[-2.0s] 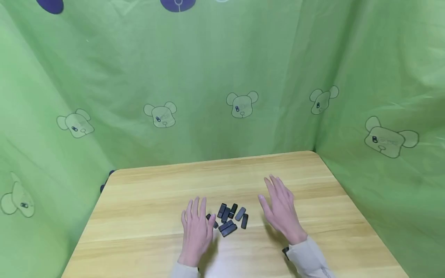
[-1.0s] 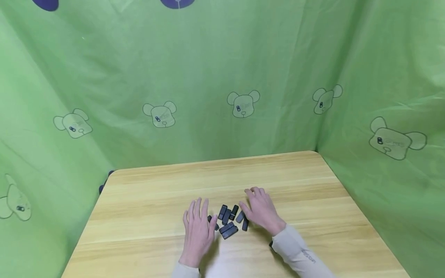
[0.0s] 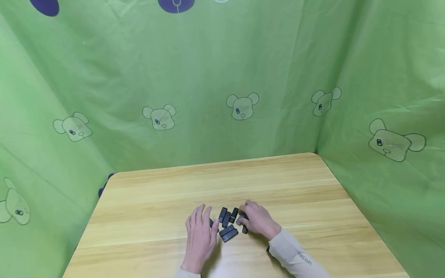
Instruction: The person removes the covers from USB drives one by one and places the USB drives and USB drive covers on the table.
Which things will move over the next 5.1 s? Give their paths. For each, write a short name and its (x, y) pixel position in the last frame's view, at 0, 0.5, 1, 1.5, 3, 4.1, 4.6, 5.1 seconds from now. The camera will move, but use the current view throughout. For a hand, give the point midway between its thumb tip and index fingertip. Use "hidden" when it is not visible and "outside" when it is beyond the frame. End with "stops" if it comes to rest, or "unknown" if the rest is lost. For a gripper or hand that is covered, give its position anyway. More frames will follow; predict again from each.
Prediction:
gray USB drive: (241, 218) (240, 221) (239, 220) (239, 220) (233, 192) (229, 197) (230, 195) (227, 193)
gray USB cap: hidden hidden hidden hidden hidden (239, 195) (237, 187) (227, 187)
left hand: (224, 213) (228, 212) (231, 211) (233, 208) (236, 193) (235, 199) (239, 199) (240, 201)
right hand: (250, 216) (252, 214) (249, 215) (253, 215) (247, 198) (244, 198) (243, 193) (236, 193)

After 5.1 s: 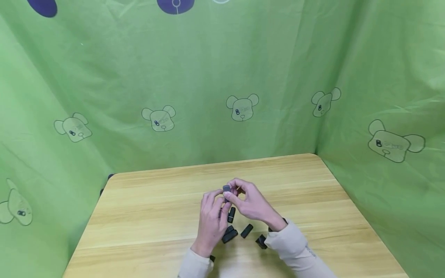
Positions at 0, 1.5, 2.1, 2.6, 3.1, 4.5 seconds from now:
gray USB drive: (227, 194) (226, 194) (224, 195) (225, 195) (234, 196) (266, 171)
gray USB cap: (227, 188) (220, 192) (219, 192) (219, 193) hidden hidden
left hand: (240, 202) (234, 192) stops
right hand: (235, 194) (233, 199) (233, 200) (234, 200) (244, 198) (275, 167)

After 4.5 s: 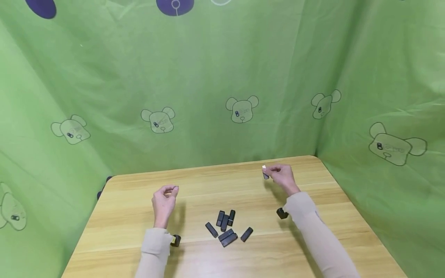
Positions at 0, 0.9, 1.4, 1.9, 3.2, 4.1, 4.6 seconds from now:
gray USB drive: (266, 173) (267, 183) hidden hidden (268, 183) stops
right hand: (275, 169) (277, 180) (272, 170) (266, 171) (254, 201) (256, 202) (260, 200)

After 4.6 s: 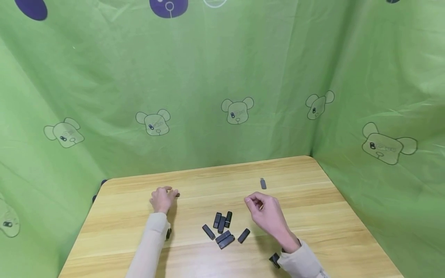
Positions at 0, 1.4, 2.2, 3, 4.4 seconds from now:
black USB drive: (243, 236) (243, 236) (243, 238) (242, 238) (231, 199)
left hand: (186, 188) (192, 207) (203, 211) (202, 211) (221, 197)
right hand: (256, 201) (255, 216) (252, 238) (254, 237) (243, 202)

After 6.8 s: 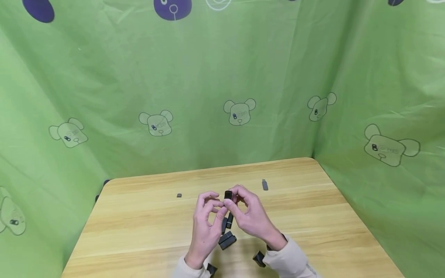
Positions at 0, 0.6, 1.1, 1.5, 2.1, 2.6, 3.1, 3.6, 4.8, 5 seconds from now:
black USB drive: (227, 201) (224, 201) (224, 201) (223, 207) (231, 204) (240, 178) (257, 172) (257, 183) stops
black USB cap: (228, 194) (222, 196) (220, 198) (206, 196) (192, 195) (179, 194) (182, 196) (184, 200) (187, 202) (188, 202)
left hand: (238, 206) (238, 209) (232, 199) (231, 204) (175, 185) (191, 193) (195, 195) (195, 198) (198, 199) (198, 200)
right hand: (236, 200) (234, 202) (233, 204) (229, 211) (241, 208) (249, 179) (267, 171) (269, 184) (265, 188) (265, 188)

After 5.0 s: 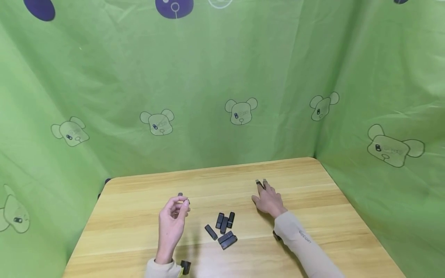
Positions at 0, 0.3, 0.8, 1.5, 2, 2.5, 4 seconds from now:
black USB cap: (188, 202) (184, 201) hidden hidden (189, 191) (190, 194) hidden
left hand: (199, 199) (196, 198) (192, 191) (196, 188) (200, 188) (201, 192) (198, 192)
right hand: (266, 188) (266, 189) (265, 183) (256, 195) (249, 211) (248, 217) (250, 216)

